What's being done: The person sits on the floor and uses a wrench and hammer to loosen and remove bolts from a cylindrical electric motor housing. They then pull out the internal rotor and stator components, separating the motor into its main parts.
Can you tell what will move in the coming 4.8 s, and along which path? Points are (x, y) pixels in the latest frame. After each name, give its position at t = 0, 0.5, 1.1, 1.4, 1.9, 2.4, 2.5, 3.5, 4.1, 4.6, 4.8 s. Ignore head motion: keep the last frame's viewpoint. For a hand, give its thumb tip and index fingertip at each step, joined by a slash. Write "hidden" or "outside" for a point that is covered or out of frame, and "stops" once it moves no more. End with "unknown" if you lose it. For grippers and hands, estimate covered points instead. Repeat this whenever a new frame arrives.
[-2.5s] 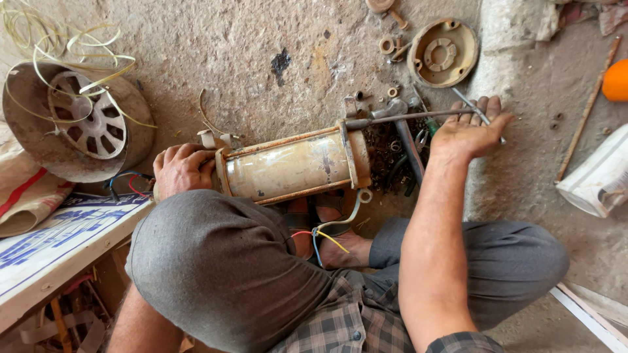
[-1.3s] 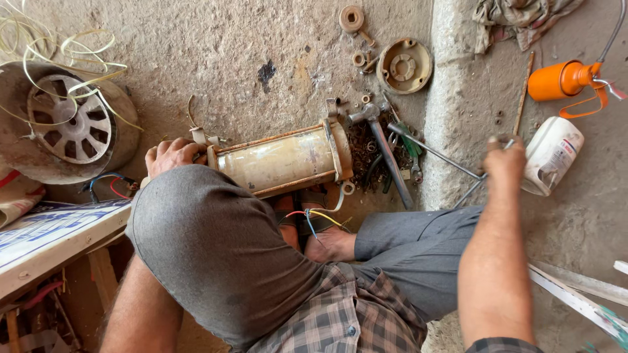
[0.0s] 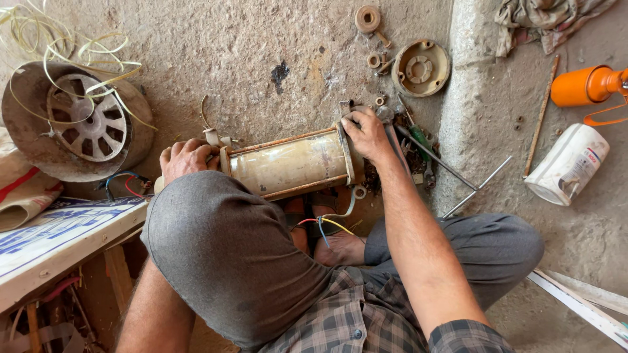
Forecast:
left hand: (221, 161)/(217, 151) (225, 158)/(221, 144) (260, 152)/(255, 150) stops

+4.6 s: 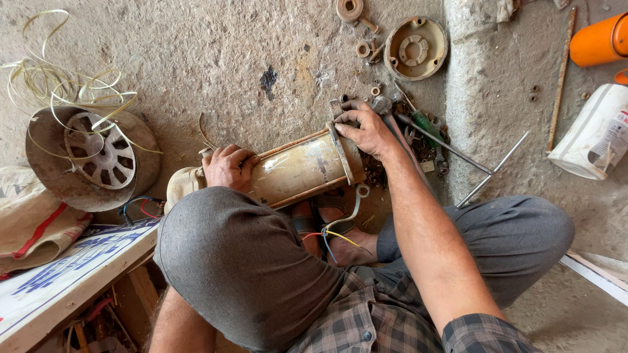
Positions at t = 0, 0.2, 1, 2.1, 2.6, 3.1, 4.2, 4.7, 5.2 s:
beige cylindrical pump motor: (280, 175) (280, 175) (280, 175) (280, 175) (280, 175) (277, 184) (260, 176) (245, 157) (222, 129)
small rusty nut: (339, 123) (338, 124) (347, 114) (396, 103) (519, 122) hidden hidden hidden hidden
left hand: (257, 157)/(254, 156) (256, 157)/(254, 156) (264, 154)/(260, 150) (264, 151)/(261, 144) (258, 153)/(252, 146) (256, 153)/(248, 140) (183, 269)/(204, 247) (139, 245)/(170, 237) (69, 119)/(60, 131)
right hand: (332, 126)/(332, 120) (338, 126)/(334, 122) (339, 121)/(339, 111) (382, 105)/(390, 97) (513, 119)/(525, 112) (469, 121)/(494, 104) (360, 175)/(368, 183) (355, 151)/(365, 161) (351, 95)/(348, 110)

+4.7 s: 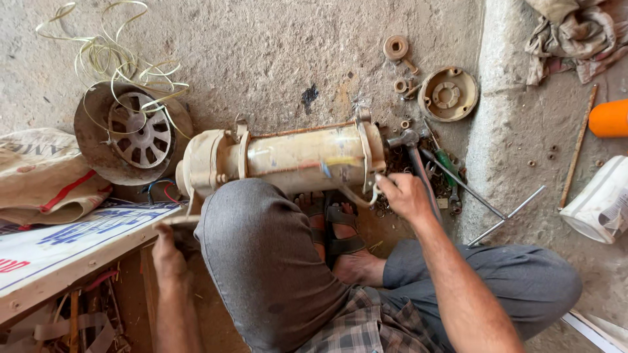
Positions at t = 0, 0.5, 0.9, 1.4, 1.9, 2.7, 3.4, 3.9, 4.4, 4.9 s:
beige cylindrical pump motor: (285, 160) (276, 129) (272, 129) (273, 123) (273, 123) (273, 123) (274, 123) (269, 94) (268, 66) (268, 39)
left hand: (155, 226)/(183, 226) (132, 95)/(118, 104) (139, 96)/(120, 94) (254, 174)/(270, 170) (281, 149)/(275, 136) (276, 155)/(276, 143) (186, 134)/(177, 115) (185, 34)/(172, 44) unknown
right hand: (379, 178)/(385, 189) (388, 124)/(381, 138) (406, 190)/(419, 190) (371, 167)/(365, 166) (357, 146)/(358, 135) (362, 152)/(362, 143) (366, 119)/(379, 92) (389, 99)/(414, 66) (420, 208)/(432, 199) (481, 221)/(497, 206)

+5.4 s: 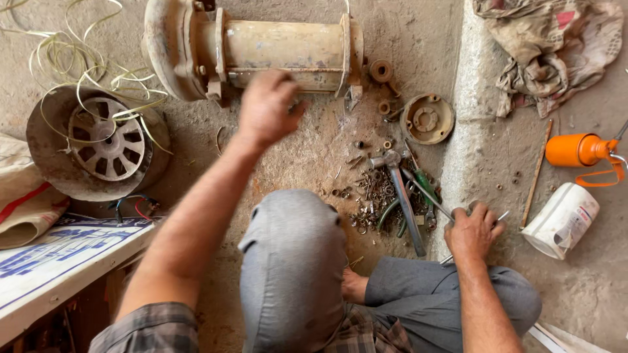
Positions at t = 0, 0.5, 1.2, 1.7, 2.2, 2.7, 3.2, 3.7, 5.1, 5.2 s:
beige cylindrical pump motor: (257, 55) (259, 54) (257, 65) (251, 84) stops
T-handle socket wrench: (438, 203) (434, 201) (434, 204) (410, 199) (376, 175) (381, 161) (383, 157) (385, 154) (386, 168) (378, 172)
left hand: (304, 103)/(299, 88) (359, 105)/(363, 102) (355, 120)/(357, 117) (328, 172)/(345, 162) (330, 165)/(345, 165) (328, 166)/(345, 163) (283, 109)/(289, 121) (283, 106)/(290, 119) (384, 225)/(373, 223) (390, 227)/(380, 224)
right hand: (449, 227)/(454, 215) (443, 223)/(454, 215) (441, 228)/(451, 222) (413, 219)/(424, 223) (388, 188)/(400, 196) (403, 161)/(410, 161) (416, 155)/(424, 160) (421, 169)/(429, 150) (456, 189)/(420, 189) (438, 193)/(412, 199)

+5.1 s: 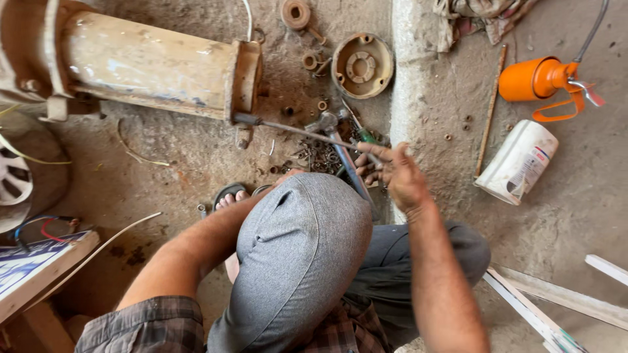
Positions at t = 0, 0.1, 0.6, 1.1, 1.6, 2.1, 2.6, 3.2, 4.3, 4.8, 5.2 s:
T-handle socket wrench: (312, 135) (307, 141) (314, 142) (319, 135) (324, 133) (327, 126) (326, 117) (327, 107) (328, 107) (324, 106) (322, 109)
dark-handled pliers: hidden hidden hidden hidden (310, 186) (222, 140) (226, 132) (129, 176) outside (24, 134) (42, 121)
left hand: (333, 192)/(324, 190) (341, 192)/(333, 189) (338, 190)/(333, 185) (295, 192)/(295, 185) (257, 201)/(260, 192) (220, 173)/(206, 150) (223, 140)/(208, 130) (161, 199)/(157, 186) (18, 225)/outside (44, 160)/(69, 151) (53, 132)/(69, 127)
right hand: (393, 148)/(360, 150) (377, 153)/(355, 162) (370, 154)/(356, 157) (371, 148)/(360, 148) (370, 149)/(363, 145) (372, 145)/(370, 134) (364, 153)/(372, 130) (367, 123)/(375, 121) (370, 118)/(376, 117) (368, 121)/(374, 120) (367, 124)/(372, 123)

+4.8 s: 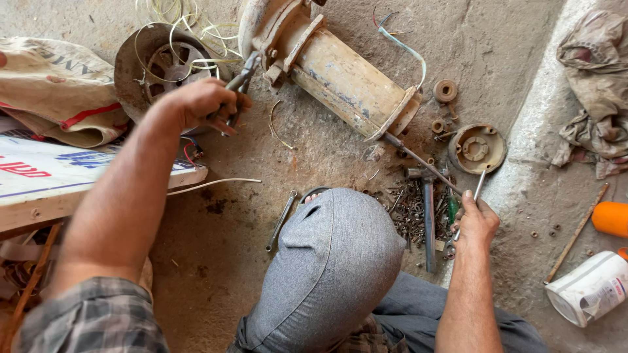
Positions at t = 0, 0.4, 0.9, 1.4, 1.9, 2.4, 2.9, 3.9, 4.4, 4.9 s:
T-handle socket wrench: (430, 168) (427, 169) (428, 172) (435, 172) (432, 175) (420, 173) (421, 171) (427, 172) (425, 175) (422, 180)
dark-handled pliers: (238, 82) (249, 80) (258, 80) (257, 81) (259, 80) stops
left hand: (237, 104)/(247, 107) (252, 90)/(254, 92) (261, 88)/(262, 97) (259, 90)/(256, 96) (261, 90)/(258, 96) stops
right hand: (466, 195)/(467, 197) (464, 197)/(464, 199) (472, 193)/(463, 200) (468, 192)/(476, 201) (479, 197)/(476, 199) (456, 205)/(453, 195) (435, 194)/(436, 190) (422, 179)/(438, 174) (416, 177)/(424, 176) (407, 172)/(413, 171)

